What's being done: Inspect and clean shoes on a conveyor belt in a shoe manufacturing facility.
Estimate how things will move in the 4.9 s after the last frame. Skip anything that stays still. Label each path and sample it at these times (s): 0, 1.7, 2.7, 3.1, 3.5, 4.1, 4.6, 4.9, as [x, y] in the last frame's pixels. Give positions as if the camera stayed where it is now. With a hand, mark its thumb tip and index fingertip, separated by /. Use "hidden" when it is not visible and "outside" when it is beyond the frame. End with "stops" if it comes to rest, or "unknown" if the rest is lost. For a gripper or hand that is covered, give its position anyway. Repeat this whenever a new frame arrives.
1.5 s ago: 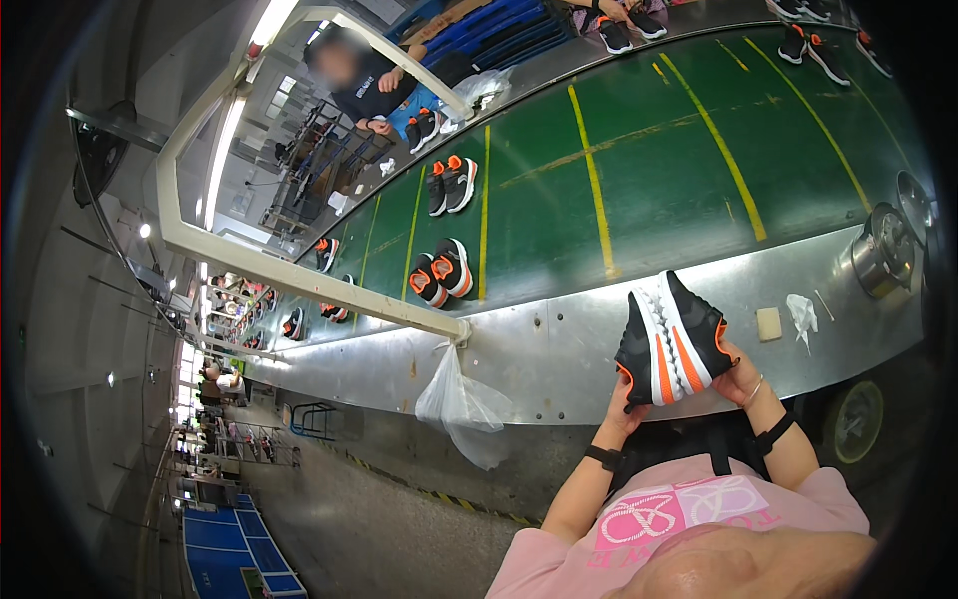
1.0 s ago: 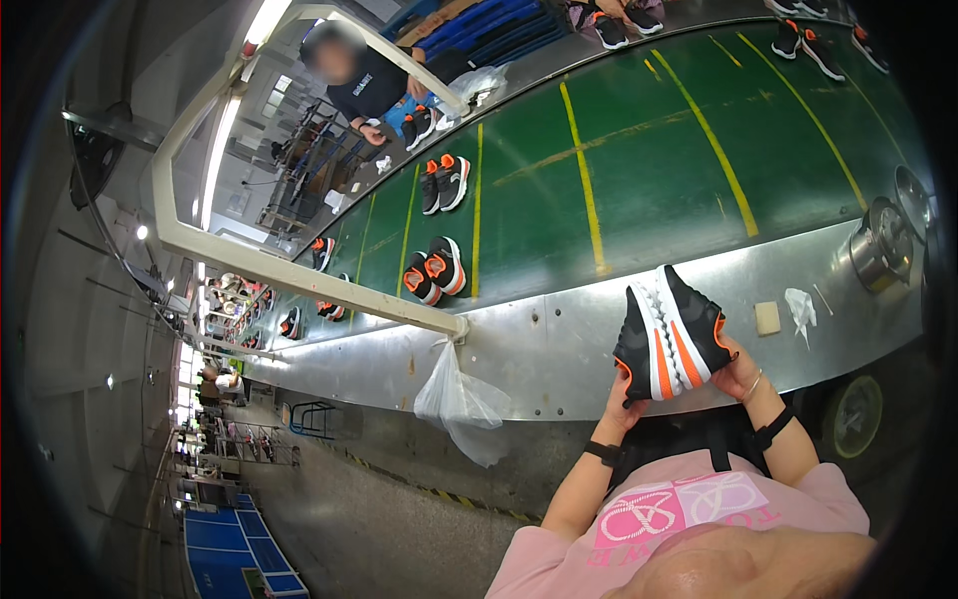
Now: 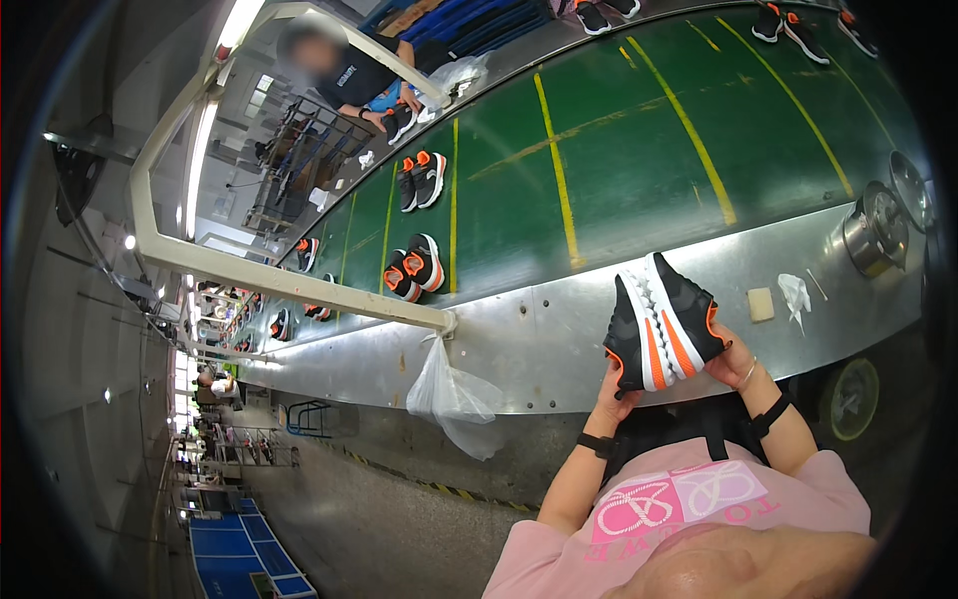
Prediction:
left hand: [627, 361]/[628, 340] [616, 385]/[612, 346] [635, 348]/[618, 319] [595, 341]/[603, 336] [590, 342]/[601, 335] [595, 348]/[606, 343] stops
right hand: [706, 321]/[686, 312] [719, 340]/[704, 317] [696, 335]/[691, 309] [709, 321]/[707, 300] [711, 315]/[708, 295] [722, 322]/[715, 303] stops

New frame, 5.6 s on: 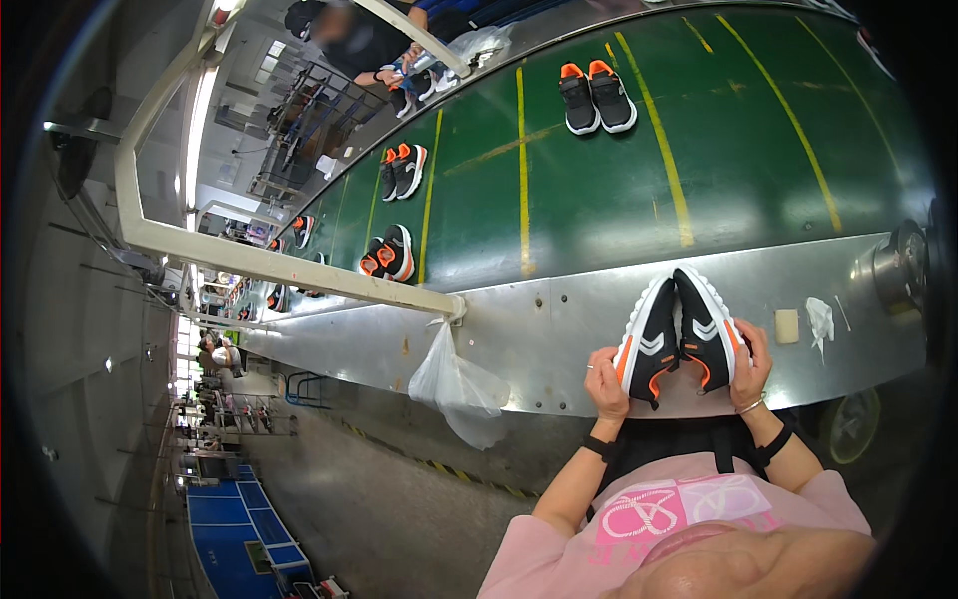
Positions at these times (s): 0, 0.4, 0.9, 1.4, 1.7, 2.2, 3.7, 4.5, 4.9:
left hand: [604, 360]/[616, 353] [605, 360]/[616, 352] [604, 359]/[615, 350] [603, 358]/[615, 351] [605, 363]/[616, 354] [605, 362]/[617, 354] [603, 357]/[613, 349] [609, 345]/[616, 337] [624, 338]/[628, 327]

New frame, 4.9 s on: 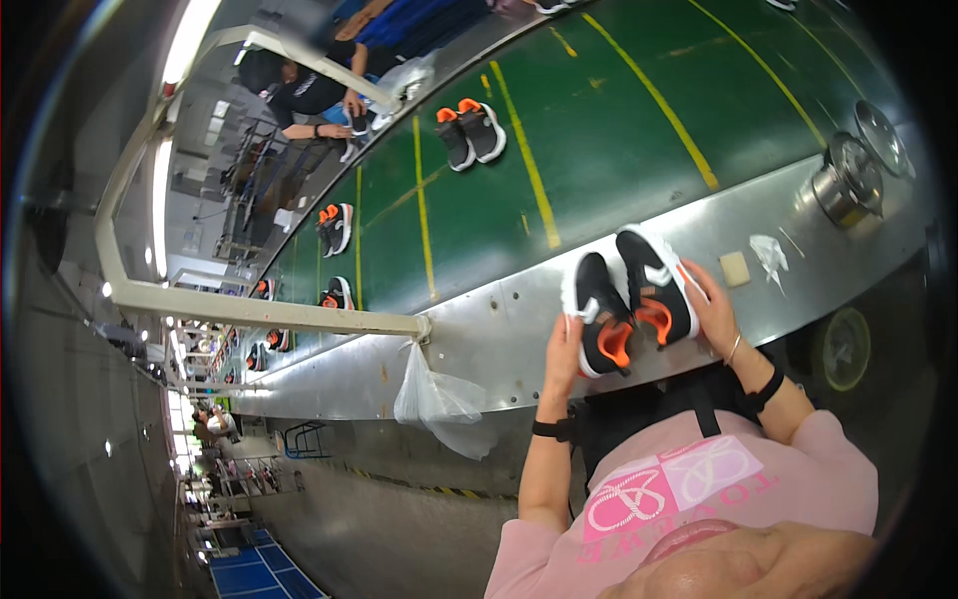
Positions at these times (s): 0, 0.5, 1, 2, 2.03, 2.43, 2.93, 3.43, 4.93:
black and orange sneaker: [599, 311] [596, 296] [597, 300] [598, 326] [597, 327] [598, 328] [598, 332] [583, 327] [427, 238]
black and orange sneaker: [657, 285] [643, 274] [645, 281] [654, 308] [654, 309] [654, 308] [657, 309] [647, 307] [460, 222]
left hand: [575, 316]/[579, 307] [565, 306]/[599, 292] [566, 310]/[600, 297] [587, 345]/[614, 329] [587, 345]/[614, 330] [589, 345]/[617, 332] [589, 350]/[616, 333] [566, 356]/[575, 333] [443, 244]/[425, 227]
right hand: [687, 287]/[681, 263] [687, 278]/[661, 266] [688, 284]/[663, 274] [679, 321]/[660, 304] [679, 321]/[660, 304] [678, 321]/[659, 305] [679, 328]/[657, 311] [676, 327]/[660, 305] [658, 331]/[655, 334]

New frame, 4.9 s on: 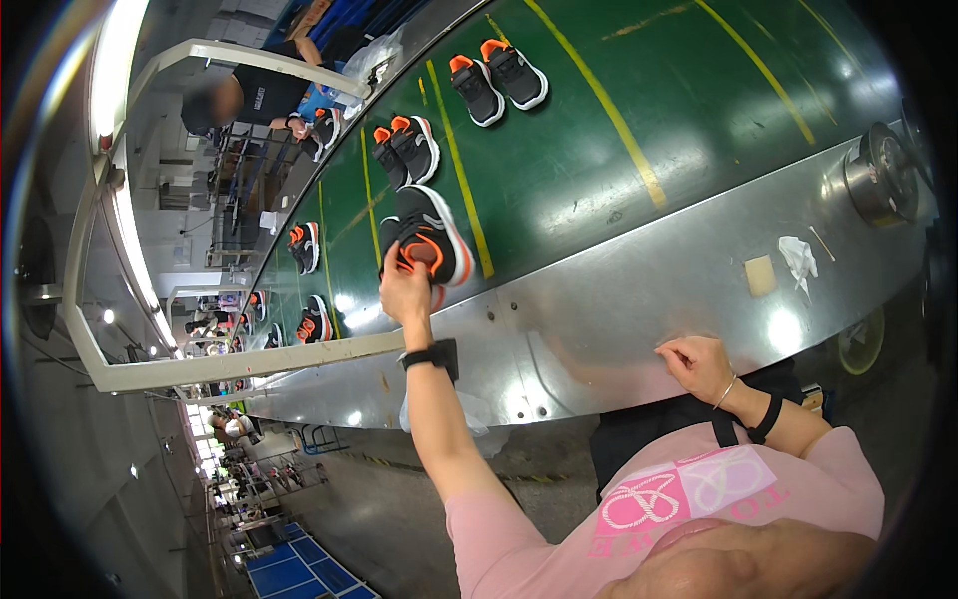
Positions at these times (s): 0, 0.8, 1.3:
left hand: [420, 261]/[397, 243] [542, 379]/[523, 359] [540, 384]/[529, 365]

